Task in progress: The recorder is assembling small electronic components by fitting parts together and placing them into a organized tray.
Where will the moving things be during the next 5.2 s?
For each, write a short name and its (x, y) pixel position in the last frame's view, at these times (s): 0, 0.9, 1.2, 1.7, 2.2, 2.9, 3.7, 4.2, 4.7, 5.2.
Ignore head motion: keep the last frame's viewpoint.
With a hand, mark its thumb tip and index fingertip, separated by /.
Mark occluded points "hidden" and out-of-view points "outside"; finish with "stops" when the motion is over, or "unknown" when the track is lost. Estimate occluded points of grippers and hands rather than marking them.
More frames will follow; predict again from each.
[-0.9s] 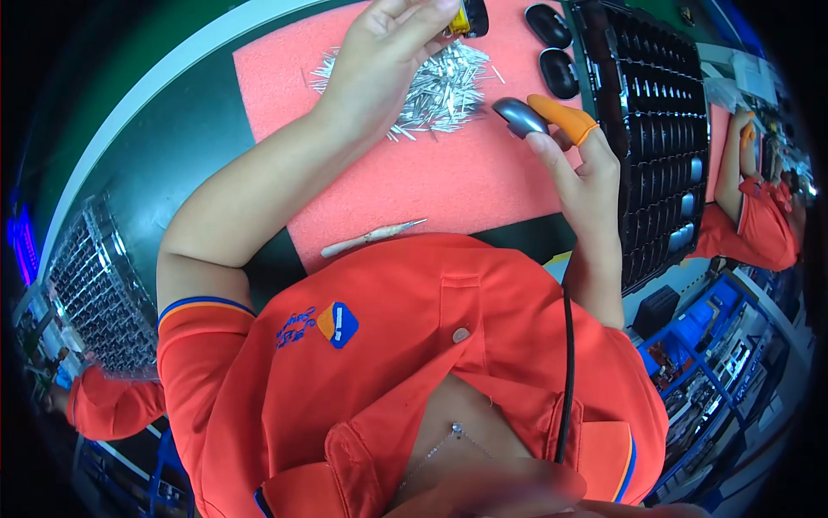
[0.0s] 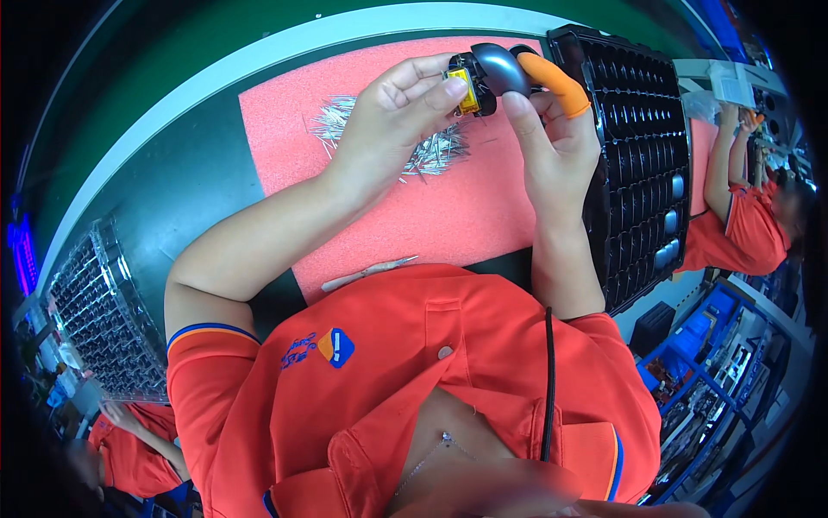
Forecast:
black case insert with yellow battery: (467, 87) (460, 73) (437, 68) (477, 65) (482, 83) (478, 78) (472, 81) outside outside outside
glossy dark gray oval case lid: (499, 70) (490, 76) (466, 68) (483, 94) (486, 107) (485, 102) (490, 101) outside outside outside
small metal hinge pin: hidden hidden hidden (552, 82) (502, 101) hidden hidden hidden hidden hidden
left hand: (457, 79)/(462, 62) (440, 54)/(452, 42) (423, 38)/(465, 56) (464, 60)/(485, 57) (492, 125)/(498, 55) (490, 127)/(497, 55) (460, 111)/(449, 32) outside outside (500, 151)/(510, 84)
right hand: (502, 102)/(527, 66) (502, 144)/(508, 131) (489, 142)/(503, 132) (546, 93)/(537, 67) (510, 105)/(515, 86) (500, 111)/(512, 82) (516, 124)/(526, 81) (592, 162)/(601, 144) (602, 132)/(615, 139) (526, 163)/(540, 149)

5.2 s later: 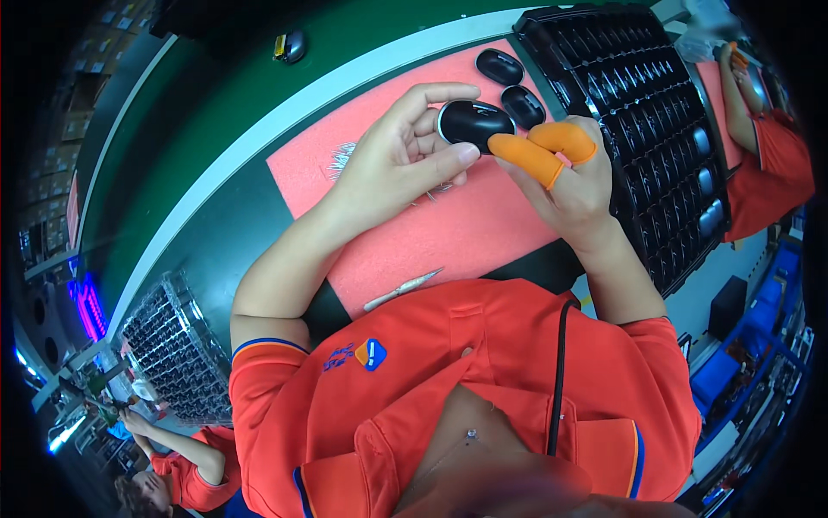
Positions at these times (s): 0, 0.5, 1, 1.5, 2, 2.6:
glossy dark gray oval case lid: (475, 126) (477, 135) (485, 155) (514, 150) (521, 158) (514, 152)
left hand: (471, 156)/(468, 93) (470, 157)/(483, 104) (477, 180)/(495, 115) (350, 60)/(350, 31) (300, 52)/(297, 36) (298, 52)/(297, 36)
right hand: (509, 160)/(508, 142) (506, 163)/(504, 147) (519, 141)/(510, 117) (530, 161)/(541, 141) (539, 165)/(550, 152) (407, 286)/(407, 261)

